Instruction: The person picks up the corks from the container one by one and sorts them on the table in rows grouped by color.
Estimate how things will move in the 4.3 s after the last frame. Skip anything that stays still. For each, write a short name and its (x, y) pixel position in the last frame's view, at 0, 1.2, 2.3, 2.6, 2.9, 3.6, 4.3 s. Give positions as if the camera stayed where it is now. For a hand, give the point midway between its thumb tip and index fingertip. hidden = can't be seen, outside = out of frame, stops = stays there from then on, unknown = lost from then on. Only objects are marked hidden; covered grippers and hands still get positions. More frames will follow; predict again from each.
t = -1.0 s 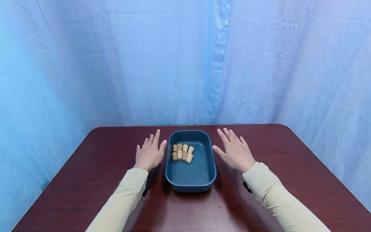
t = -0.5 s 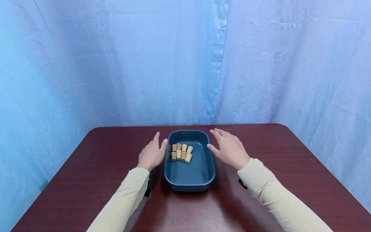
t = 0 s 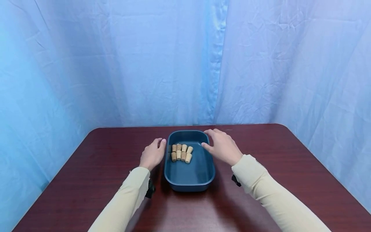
left hand: (167, 139) (172, 149) stops
right hand: (206, 139) (197, 141) (190, 144) (190, 145) (190, 148) (191, 156) (191, 158)

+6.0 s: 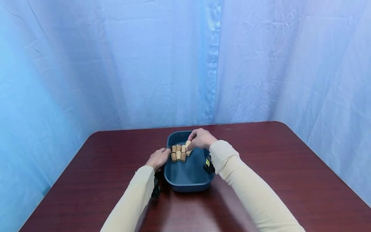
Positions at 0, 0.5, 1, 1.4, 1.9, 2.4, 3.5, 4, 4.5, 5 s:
light beige cork: (188, 146) (195, 140) (205, 139) (213, 140) (219, 145) (223, 150) (221, 152) stops
right hand: (191, 146) (197, 140) (207, 139) (215, 140) (222, 145) (226, 149) (224, 152) (223, 148) (220, 142) (210, 135)

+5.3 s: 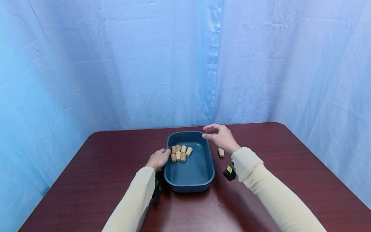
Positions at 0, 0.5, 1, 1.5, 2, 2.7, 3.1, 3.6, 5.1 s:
right hand: (206, 132) (198, 132) (189, 134) (187, 138) (186, 141) (186, 151) (186, 155) stops

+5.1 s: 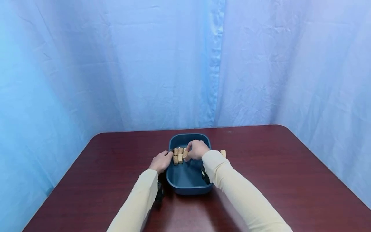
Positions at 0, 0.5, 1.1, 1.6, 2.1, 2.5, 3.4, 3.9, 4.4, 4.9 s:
brown cork: (185, 155) (189, 147) (196, 141) (207, 142) (218, 149) (224, 157) (226, 164) stops
right hand: (189, 156) (192, 148) (199, 142) (210, 142) (222, 149) (227, 158) (230, 165) (229, 166) (229, 167) (228, 162)

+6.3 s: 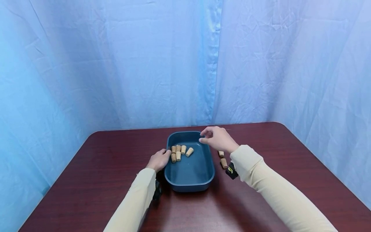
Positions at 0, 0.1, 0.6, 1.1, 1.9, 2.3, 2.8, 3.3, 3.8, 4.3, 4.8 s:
light beige cork: (190, 152) (190, 152) (190, 152) (190, 152) (190, 152) (188, 154) (189, 153) (187, 150) (188, 143) (191, 137) (205, 136)
right hand: (204, 138) (202, 137) (192, 137) (189, 139) (191, 146) (192, 153) (193, 153) (189, 152) (190, 144) (193, 137) (207, 137)

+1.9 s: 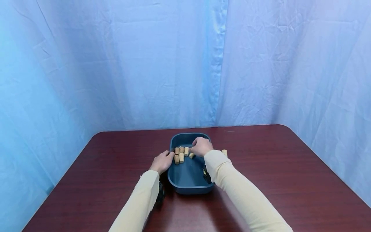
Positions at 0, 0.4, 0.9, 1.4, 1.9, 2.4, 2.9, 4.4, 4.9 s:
light beige cork: (192, 155) (191, 155) (192, 154) (190, 152) (191, 144) (195, 138) (209, 138) (234, 153) (234, 155)
right hand: (194, 147) (196, 154) (196, 155) (193, 154) (193, 146) (197, 139) (211, 138) (237, 154) (236, 155)

